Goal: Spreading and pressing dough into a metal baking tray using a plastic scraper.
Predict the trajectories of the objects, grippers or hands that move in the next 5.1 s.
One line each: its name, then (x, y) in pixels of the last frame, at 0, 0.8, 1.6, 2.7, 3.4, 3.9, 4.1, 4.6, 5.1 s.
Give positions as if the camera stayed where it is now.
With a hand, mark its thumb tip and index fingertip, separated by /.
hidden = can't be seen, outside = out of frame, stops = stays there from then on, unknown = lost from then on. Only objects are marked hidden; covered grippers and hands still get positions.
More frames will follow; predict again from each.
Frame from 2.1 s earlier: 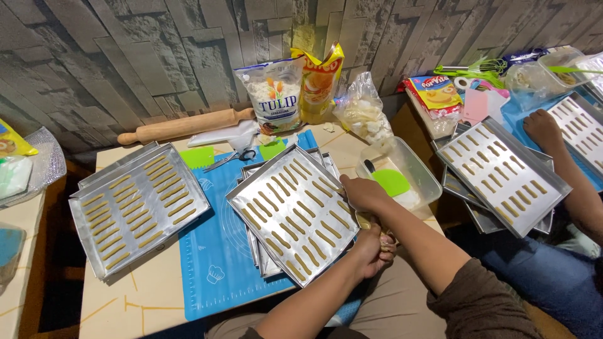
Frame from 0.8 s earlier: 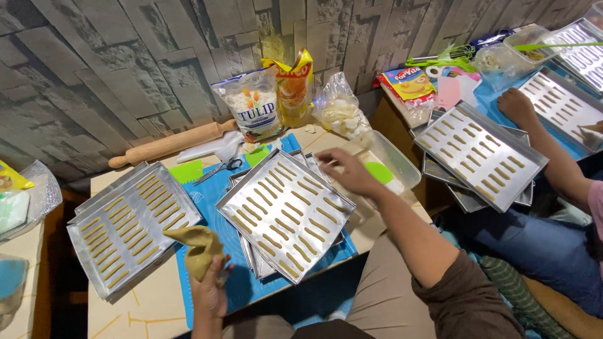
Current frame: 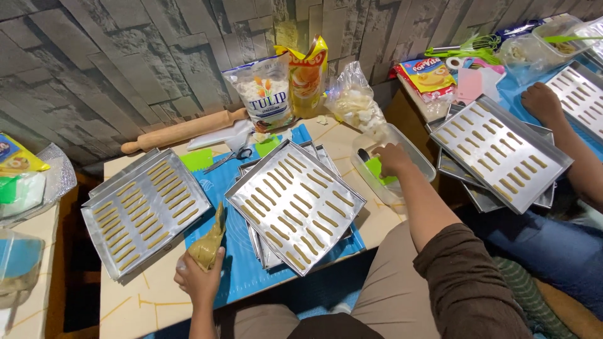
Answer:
green plastic scraper: (380, 169) (349, 137) (303, 188) (304, 191) (296, 201) (287, 216) (286, 224) (279, 231) (278, 231)
left hand: (219, 250)/(192, 253) (241, 236)/(243, 226) (239, 227)/(242, 217) (242, 205)/(235, 207) (242, 208)/(228, 198) stops
right hand: (380, 178)/(373, 152) (365, 134)/(365, 128) (302, 172)/(301, 174) (309, 177)/(302, 177) (299, 187)/(295, 190) (291, 202)/(285, 204) (289, 208)/(283, 209) (281, 218)/(277, 217) (281, 219)/(276, 218)

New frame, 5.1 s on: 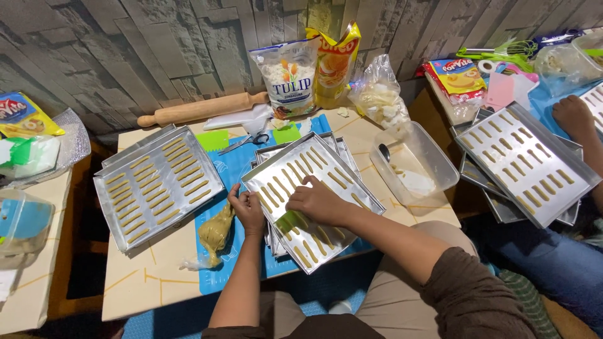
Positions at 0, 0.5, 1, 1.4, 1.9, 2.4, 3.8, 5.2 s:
green plastic scraper: (289, 221) (291, 222) (296, 236) (291, 232) (293, 230) (328, 200) (330, 195) (329, 191)
right hand: (293, 209)/(288, 207) (293, 205)/(290, 203) (302, 225)/(300, 225) (299, 224)/(295, 223) (303, 221)/(298, 220) (334, 190)/(333, 191) (334, 185)/(332, 186) (337, 182)/(331, 179)

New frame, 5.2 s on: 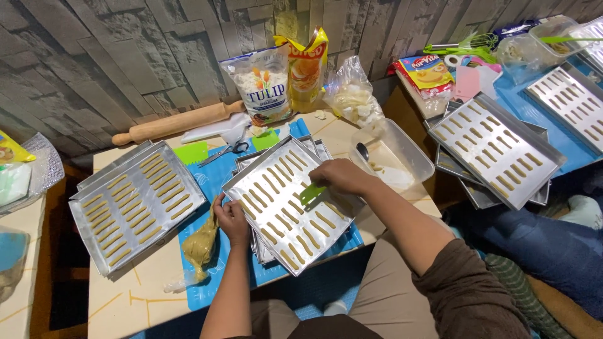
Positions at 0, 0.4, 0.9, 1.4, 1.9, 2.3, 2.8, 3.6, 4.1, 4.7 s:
green plastic scraper: (312, 193) (332, 159) (328, 165) (327, 161) (327, 157) (324, 167) (319, 172) (324, 210) (324, 211) (317, 226)
right hand: (318, 183)/(312, 181) (334, 161)/(337, 152) (327, 171)/(328, 163) (326, 170)/(328, 163) (333, 161)/(336, 153) (335, 170)/(327, 156) (334, 170)/(322, 161) (326, 197)/(329, 199) (326, 198)/(329, 202) (321, 210)/(317, 215)

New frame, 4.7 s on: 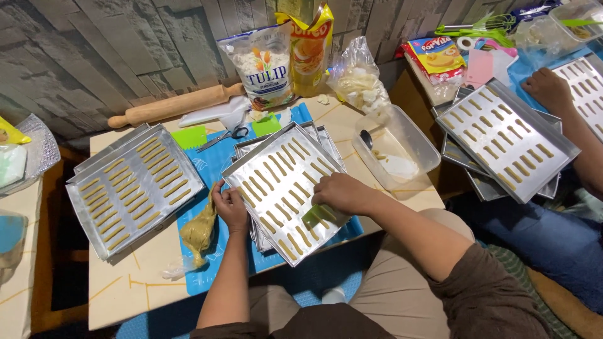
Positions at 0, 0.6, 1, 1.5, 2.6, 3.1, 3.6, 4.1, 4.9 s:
green plastic scraper: (317, 216) (311, 220) (303, 224) (298, 233) (292, 244) (283, 166) (280, 157) (269, 154) (258, 182)
right hand: (321, 200)/(316, 205) (320, 204)/(311, 208) (314, 211)/(303, 214) (308, 216)/(304, 221) (299, 223)/(289, 229) (293, 151)/(284, 153) (287, 141)/(277, 143) (277, 148)/(270, 147) (261, 168)/(257, 169)

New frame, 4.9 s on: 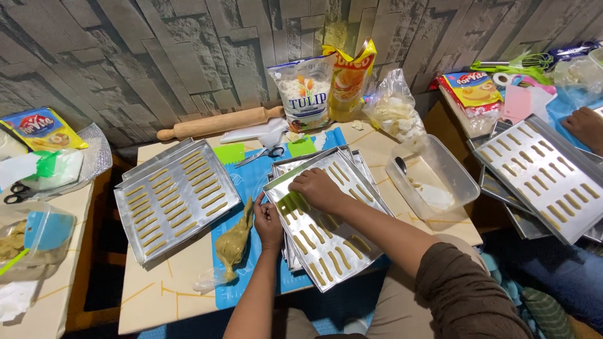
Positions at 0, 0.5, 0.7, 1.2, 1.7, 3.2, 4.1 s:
green plastic scraper: (292, 202) (288, 203) (290, 205) (300, 218) (299, 210) (332, 181) (327, 193)
right hand: (297, 188)/(292, 189) (293, 192)/(286, 193) (294, 190)/(288, 191) (309, 204)/(302, 209) (308, 199)/(302, 202) (340, 172)/(332, 177) (331, 181)/(328, 185)

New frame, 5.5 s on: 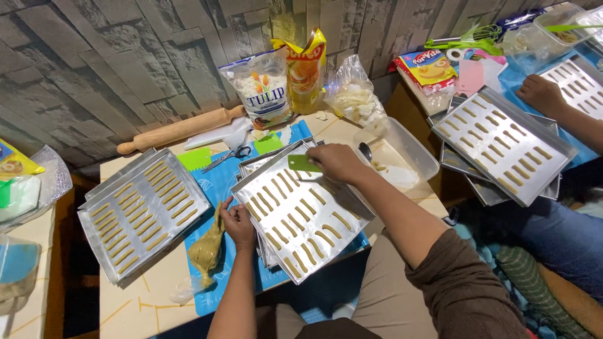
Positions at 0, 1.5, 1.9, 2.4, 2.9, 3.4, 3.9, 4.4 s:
green plastic scraper: (304, 164) (313, 173) (316, 170) (389, 140) (383, 172) stops
metal baking tray with dough strips: (302, 211) (303, 211) (304, 211) (304, 209) (301, 211) (294, 201) (286, 189) (300, 200)
left hand: (240, 206)/(231, 198) (242, 205)/(232, 197) (242, 205)/(232, 197) (242, 206)/(234, 197) (240, 203)/(236, 197) (235, 220)/(219, 212) (251, 244)/(232, 241) (271, 257)/(249, 252)
right hand: (312, 163)/(310, 160) (312, 168)/(311, 157) (317, 162)/(316, 151) (392, 137)/(396, 132) (341, 175)/(342, 167) (331, 155)/(336, 158) (323, 145)/(328, 139) (321, 165)/(334, 154)

